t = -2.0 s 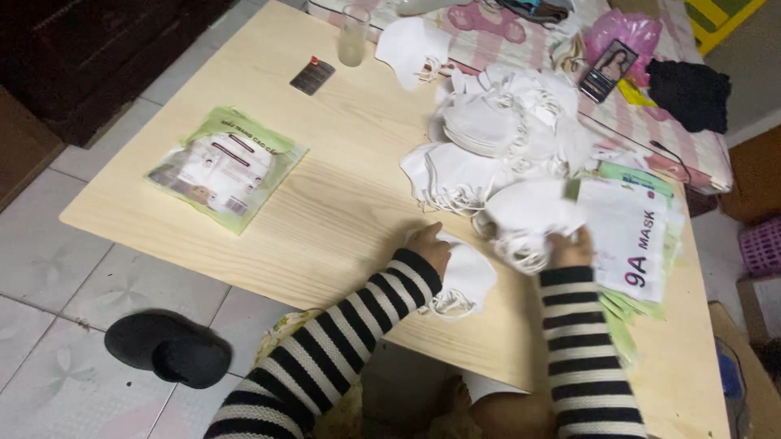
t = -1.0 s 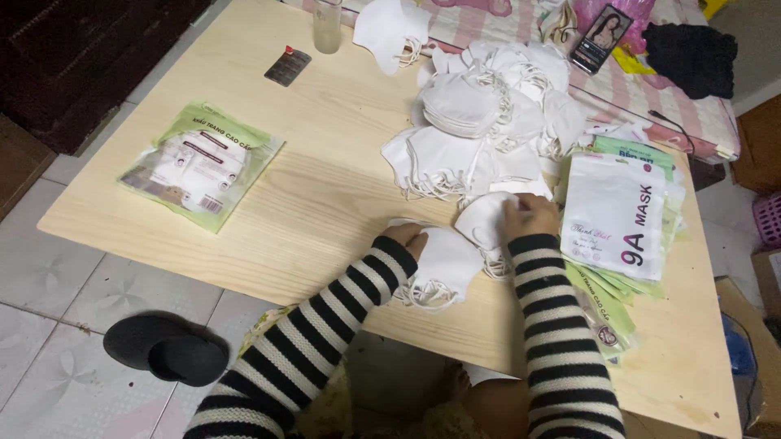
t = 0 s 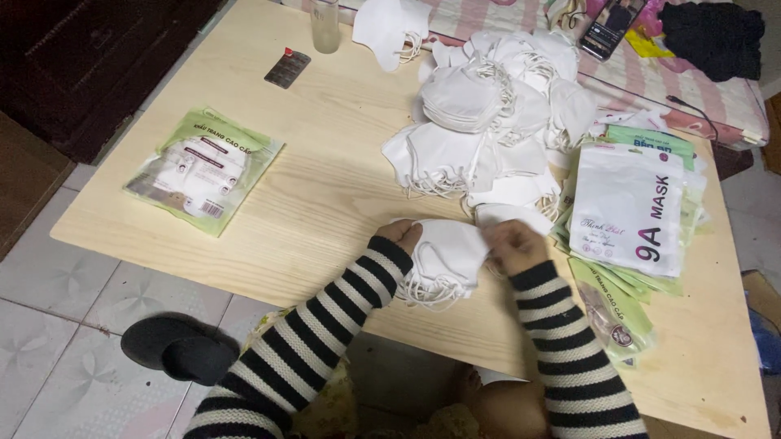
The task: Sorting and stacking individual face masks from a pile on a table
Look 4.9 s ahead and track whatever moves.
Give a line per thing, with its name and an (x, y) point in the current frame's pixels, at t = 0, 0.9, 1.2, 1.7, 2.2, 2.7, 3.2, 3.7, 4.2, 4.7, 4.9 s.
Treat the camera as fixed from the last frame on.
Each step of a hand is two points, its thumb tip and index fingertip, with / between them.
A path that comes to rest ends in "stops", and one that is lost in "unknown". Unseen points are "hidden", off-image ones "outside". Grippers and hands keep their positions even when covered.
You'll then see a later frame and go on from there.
white face mask: hidden (500, 227) (509, 220) (454, 258) (447, 258) (447, 258) (447, 258) hidden hidden hidden hidden
white face mask: hidden hidden hidden hidden (497, 223) (496, 228) (496, 246) (453, 256) stops
left hand: (418, 222)/(420, 224) (422, 228)/(419, 235) (429, 235)/(427, 232) (425, 226)/(423, 227) (429, 234)/(426, 228) (421, 236)/(422, 231) (429, 231)/(430, 232) stops
right hand: (485, 230)/(490, 228) (525, 229)/(527, 219) (551, 212)/(553, 214) (485, 234)/(480, 230) (497, 233)/(524, 206) (515, 231)/(523, 213) (523, 219)/(528, 211) (477, 230)/(480, 226) (501, 234)/(527, 208) (524, 226)/(529, 222) (536, 223)/(536, 218)

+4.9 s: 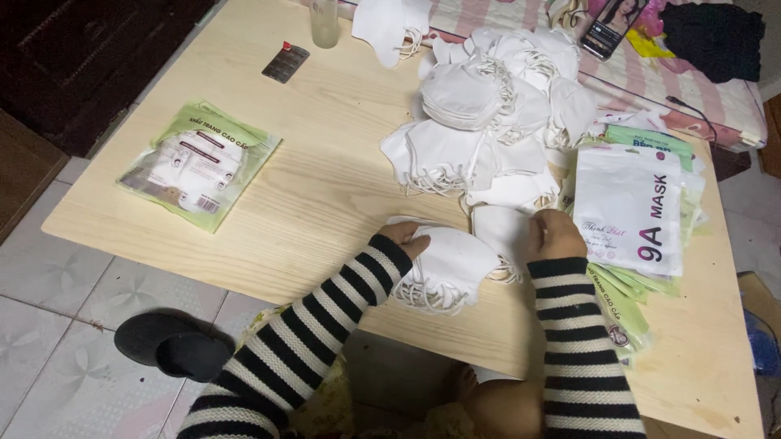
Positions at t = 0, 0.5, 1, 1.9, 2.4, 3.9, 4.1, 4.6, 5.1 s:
white face mask: (500, 228) (495, 228) (528, 218) (458, 258) (458, 258) hidden hidden hidden hidden
white face mask: hidden hidden hidden (493, 223) (502, 228) (457, 254) (457, 254) hidden hidden
white face mask: hidden hidden hidden hidden hidden (491, 225) (494, 226) (488, 245) (456, 253)
left hand: (429, 235)/(427, 226) (430, 235)/(431, 226) (426, 238)/(427, 232) (434, 244)/(428, 215) (431, 243)/(441, 237) (436, 231)/(431, 227) (433, 233)/(431, 230) (431, 236)/(436, 212) (429, 233)/(429, 228)
right hand: (536, 223)/(537, 217) (524, 228)/(523, 217) (572, 211)/(574, 211) (492, 234)/(526, 201) (531, 220)/(535, 213) (507, 232)/(521, 219) (520, 231)/(523, 219) (516, 223)/(519, 218) (491, 228)/(488, 224)

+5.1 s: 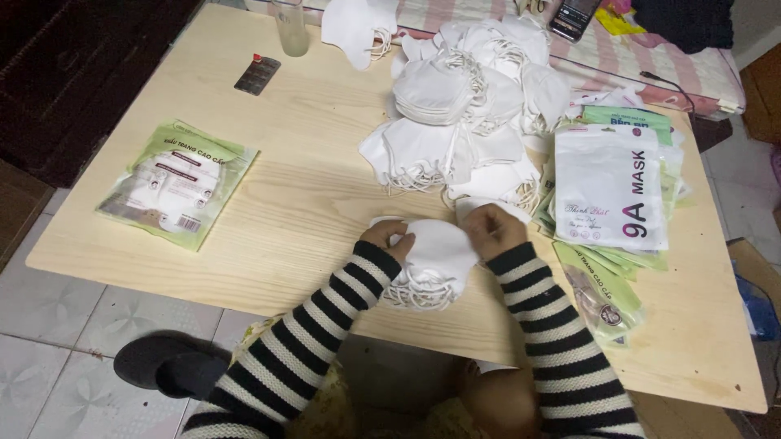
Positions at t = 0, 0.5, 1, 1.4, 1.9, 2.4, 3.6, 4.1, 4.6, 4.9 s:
white face mask: hidden (476, 213) (476, 213) (476, 213) (476, 213) (479, 215) (440, 254) (440, 254) (440, 254) hidden
white face mask: hidden hidden hidden hidden hidden hidden hidden (472, 215) (481, 221) (476, 231)
right hand: (471, 221)/(468, 217) (477, 230)/(500, 200) (480, 228)/(497, 208) (479, 226)/(499, 206) (478, 229)/(503, 204) (481, 228)/(504, 206) (479, 216)/(490, 206) (468, 230)/(498, 197) (505, 206)/(506, 198) (496, 211)/(501, 200)

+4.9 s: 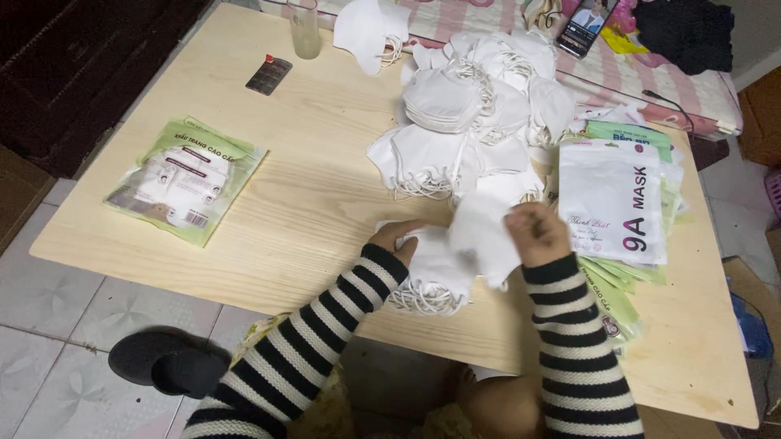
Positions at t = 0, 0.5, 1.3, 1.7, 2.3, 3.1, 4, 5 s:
white face mask: (483, 238) (446, 259) (447, 259) (447, 259) (447, 259) hidden hidden hidden
white face mask: hidden hidden (473, 227) (475, 231) (487, 227) (446, 260) (448, 259) hidden
white face mask: hidden hidden hidden hidden hidden hidden (489, 218) (380, 194)
left hand: (419, 239)/(423, 223) (422, 235)/(417, 233) (419, 237)/(417, 237) (419, 236)/(417, 237) (420, 237)/(416, 238) (420, 234)/(416, 243) (420, 241)/(419, 225) (360, 196)/(351, 182)
right hand: (503, 219)/(509, 209) (470, 228)/(465, 226) (493, 231)/(496, 223) (503, 229)/(498, 227) (524, 214)/(523, 212) (462, 230)/(462, 232) (511, 211)/(518, 211) (423, 262)/(435, 221)

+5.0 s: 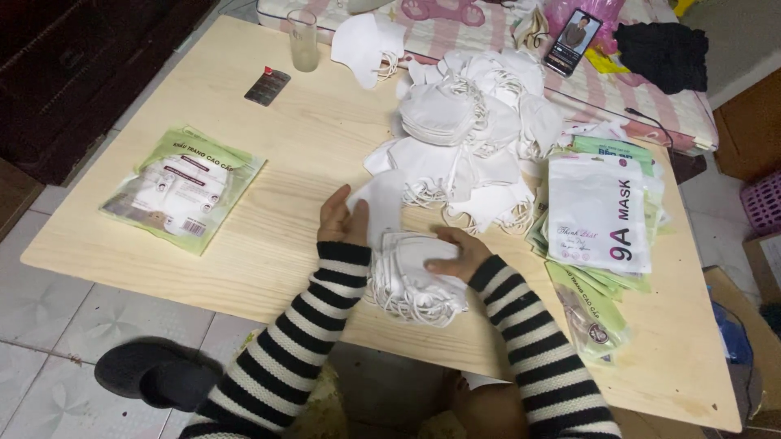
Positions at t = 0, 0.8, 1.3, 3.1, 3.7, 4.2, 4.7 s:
stack of white masks: (417, 276) (490, 227) (492, 224) (517, 222) stops
white face mask: (379, 202) (404, 220) (418, 250) (432, 262) (434, 265) (431, 261) (427, 263)
left hand: (360, 205)/(352, 191) (374, 214)/(380, 215) (398, 225)/(407, 225) (412, 238)/(416, 233) (416, 242)/(418, 235) (409, 238)/(416, 233) (406, 239)/(411, 234)
right hand: (420, 269)/(432, 230) (483, 244)/(530, 195) (487, 243)/(496, 224) unknown

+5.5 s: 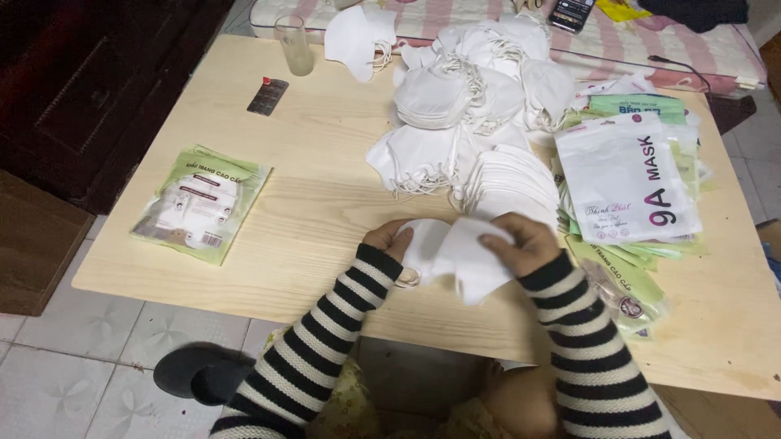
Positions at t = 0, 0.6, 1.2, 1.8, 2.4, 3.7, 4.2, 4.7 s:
white face mask: (473, 257) (438, 264) (435, 271) (439, 260) (434, 254) hidden hidden hidden
white face mask: hidden (512, 225) (512, 225) (512, 225) (487, 230) (438, 258) stops
white face mask: hidden hidden hidden hidden hidden (505, 215) (505, 215) (489, 222)
left hand: (407, 225)/(414, 219) (423, 232)/(431, 230) (427, 231)/(430, 237) (420, 236)/(426, 232) (410, 228)/(416, 220) (422, 235)/(426, 227) (420, 236)/(424, 226) (416, 233)/(420, 225)
right hand: (478, 244)/(484, 231) (442, 245)/(453, 228) (437, 244)/(440, 237) (486, 228)/(494, 211) (500, 218)/(504, 209) (467, 227)/(472, 214) (504, 226)/(517, 205) (503, 224)/(514, 210)

